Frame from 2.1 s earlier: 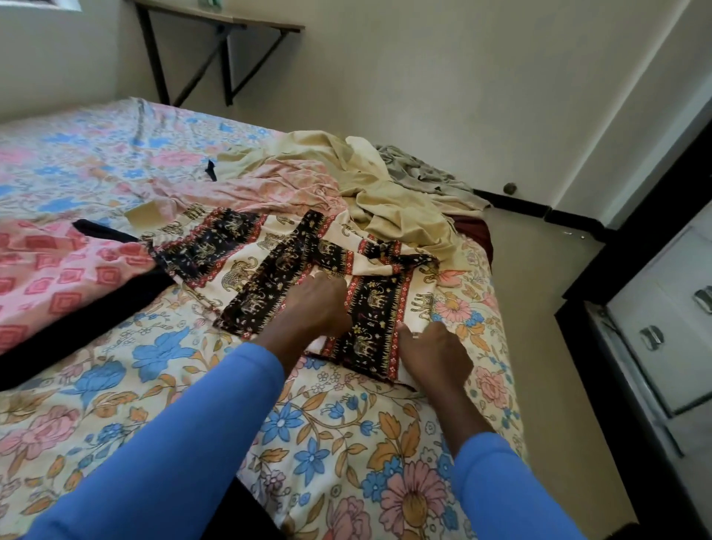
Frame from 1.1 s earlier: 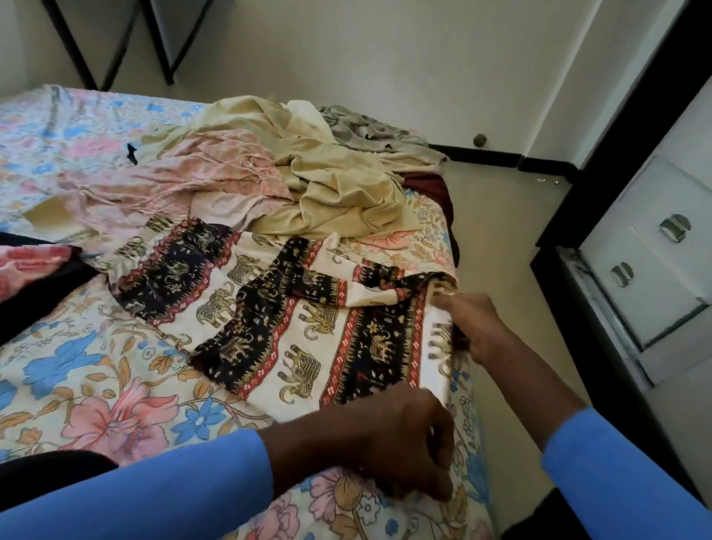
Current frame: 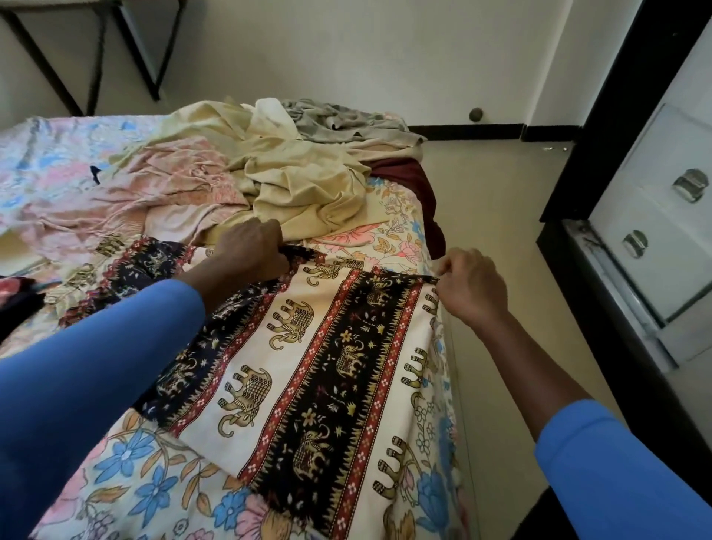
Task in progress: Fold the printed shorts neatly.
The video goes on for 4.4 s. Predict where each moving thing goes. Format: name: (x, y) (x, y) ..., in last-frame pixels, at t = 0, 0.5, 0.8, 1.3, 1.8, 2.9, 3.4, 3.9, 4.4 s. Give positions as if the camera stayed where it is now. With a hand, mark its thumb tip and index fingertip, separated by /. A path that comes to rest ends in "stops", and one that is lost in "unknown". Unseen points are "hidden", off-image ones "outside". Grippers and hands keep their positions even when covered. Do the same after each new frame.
elephant print shorts: (273, 356) (261, 360) (251, 351) (227, 339) (286, 376) (314, 369) (225, 325) (59, 304) outside
left hand: (282, 255)/(273, 239) (272, 247)/(267, 223) (170, 285)/(133, 271) (116, 267)/(86, 288) (225, 223)/(209, 216) (277, 325)/(257, 324) (161, 282)/(177, 290) outside outside
right hand: (448, 276)/(439, 273) (398, 283)/(406, 267) (293, 309)/(298, 285) (247, 323)/(264, 292) (398, 342)/(407, 345) (369, 350)/(398, 342) (312, 295)/(304, 284) (137, 264)/(125, 259) outside

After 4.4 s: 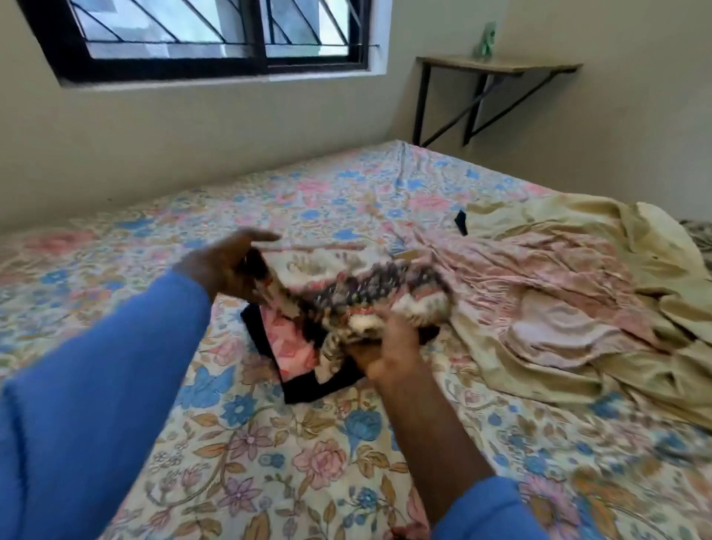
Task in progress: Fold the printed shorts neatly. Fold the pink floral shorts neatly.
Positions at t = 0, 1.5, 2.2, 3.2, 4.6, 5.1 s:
pink floral shorts: (545, 292) (525, 284) (559, 393) outside outside outside
left hand: (286, 245)/(274, 258) (487, 357)/(466, 334) (692, 455)/outside outside outside outside
right hand: (361, 304)/(369, 310) (527, 353)/(527, 351) outside unknown

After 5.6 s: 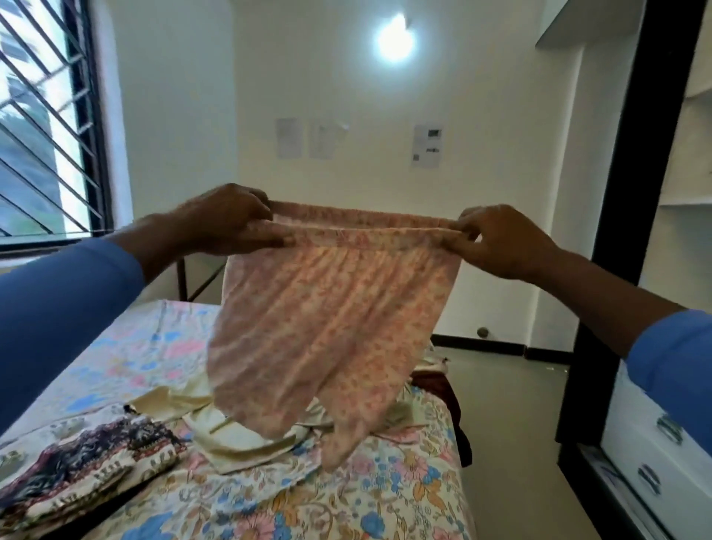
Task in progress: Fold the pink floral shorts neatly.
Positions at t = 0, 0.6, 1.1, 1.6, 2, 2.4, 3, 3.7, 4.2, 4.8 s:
pink floral shorts: (328, 317) (322, 458) (284, 485) (310, 400) (334, 362) (351, 441) outside outside (326, 515) (363, 287)
left hand: (291, 238)/(258, 241) (258, 295)/(261, 298) (280, 336)/(275, 328) (253, 296)/(235, 293) (250, 238)/(245, 241) (292, 325)/(276, 332) (348, 476)/(343, 472) (333, 441)/(334, 430) (303, 413)/(311, 404) (339, 178)/(325, 193)
right hand: (436, 234)/(446, 243) (461, 363)/(456, 365) (326, 471)/(320, 428) (389, 321)/(393, 318) (462, 244)/(458, 259) (411, 333)/(427, 342) (353, 485)/(347, 475) (345, 503)/(344, 471) (361, 457)/(364, 446) (421, 204)/(418, 204)

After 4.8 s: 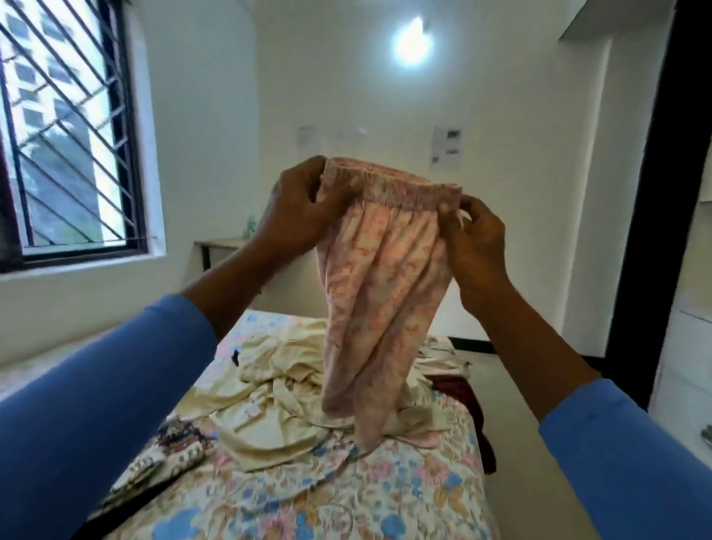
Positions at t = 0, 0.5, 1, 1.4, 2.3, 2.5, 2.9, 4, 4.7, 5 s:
pink floral shorts: (380, 289) (377, 369) (401, 532) outside (397, 512) (397, 470) (389, 464) (388, 458) (129, 396) (103, 461)
left hand: (356, 182)/(342, 197) (354, 198)/(354, 225) (359, 412)/(356, 404) (343, 436)/(333, 430) (341, 518)/(345, 507) (334, 463)/(352, 462) (338, 426)/(341, 429) (352, 441)/(351, 447) (53, 422)/(62, 401) (68, 497)/(52, 497)
right hand: (439, 205)/(436, 205) (477, 214)/(474, 192) (423, 416)/(421, 409) (426, 428)/(437, 423) (473, 536)/(470, 512) (465, 466)/(454, 467) (435, 432)/(431, 428) (420, 450)/(415, 436) (164, 383)/(153, 362) (163, 445)/(176, 434)

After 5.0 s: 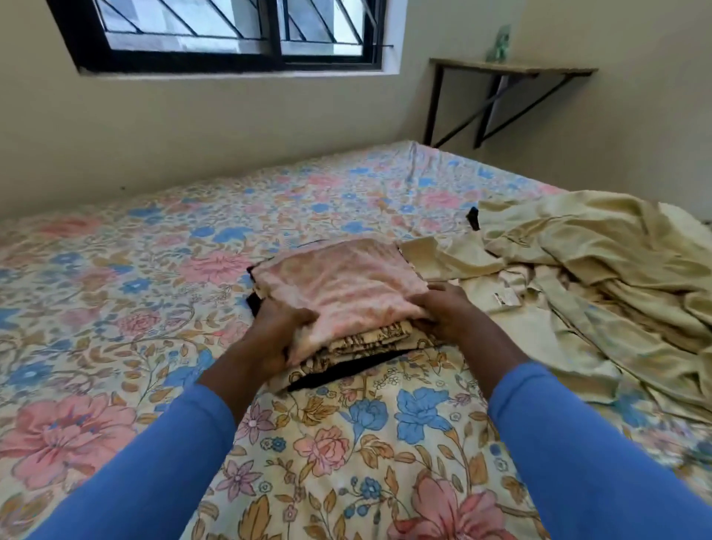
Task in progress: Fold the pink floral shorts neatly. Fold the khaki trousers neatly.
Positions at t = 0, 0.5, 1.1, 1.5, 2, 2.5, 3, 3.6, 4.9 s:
pink floral shorts: (339, 287) (395, 294) stops
khaki trousers: (623, 262) (623, 262) (640, 287) (692, 392) (652, 388) (541, 406) (531, 404) (502, 328) outside
left hand: (320, 321)/(306, 310) (501, 330)/(478, 291) (558, 359)/(532, 327) (559, 354)/(539, 339) (596, 374)/(557, 351) (513, 317)/(476, 274) (511, 332)/(489, 310) (567, 206)/(518, 169) unknown
right hand: (403, 303)/(414, 294) (566, 359)/(569, 343) (654, 337)/(651, 357) (642, 534)/outside outside (572, 357)/(554, 346) (620, 320)/(605, 287) outside unknown

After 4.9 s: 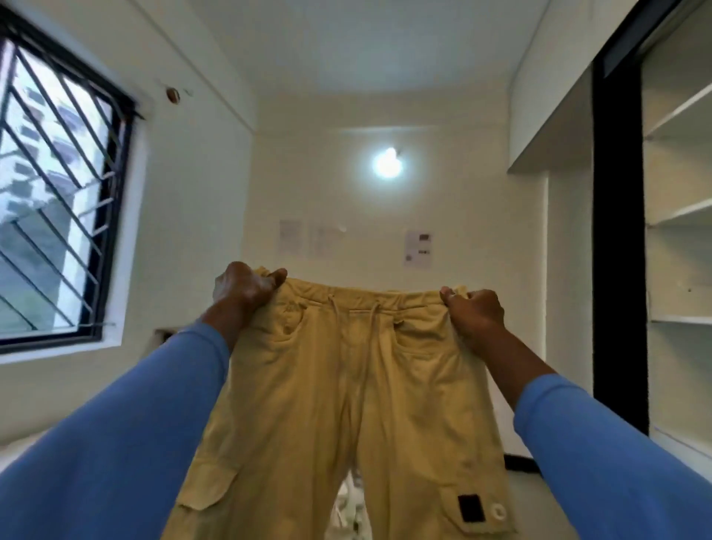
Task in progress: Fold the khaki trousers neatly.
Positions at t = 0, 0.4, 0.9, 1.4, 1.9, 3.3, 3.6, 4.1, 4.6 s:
khaki trousers: (350, 412) outside outside outside (330, 521) outside outside outside outside
left hand: (286, 271)/(257, 291) outside outside outside/(284, 532) (323, 391)/(317, 386) outside (273, 459)/(307, 458) (332, 488)/(343, 500) (264, 402)/(263, 412)
right hand: (436, 289)/(448, 311) outside outside outside (379, 381)/(380, 373) (449, 408)/(448, 453) (468, 386)/(460, 431) (489, 364)/(482, 409) (437, 386)/(453, 431)

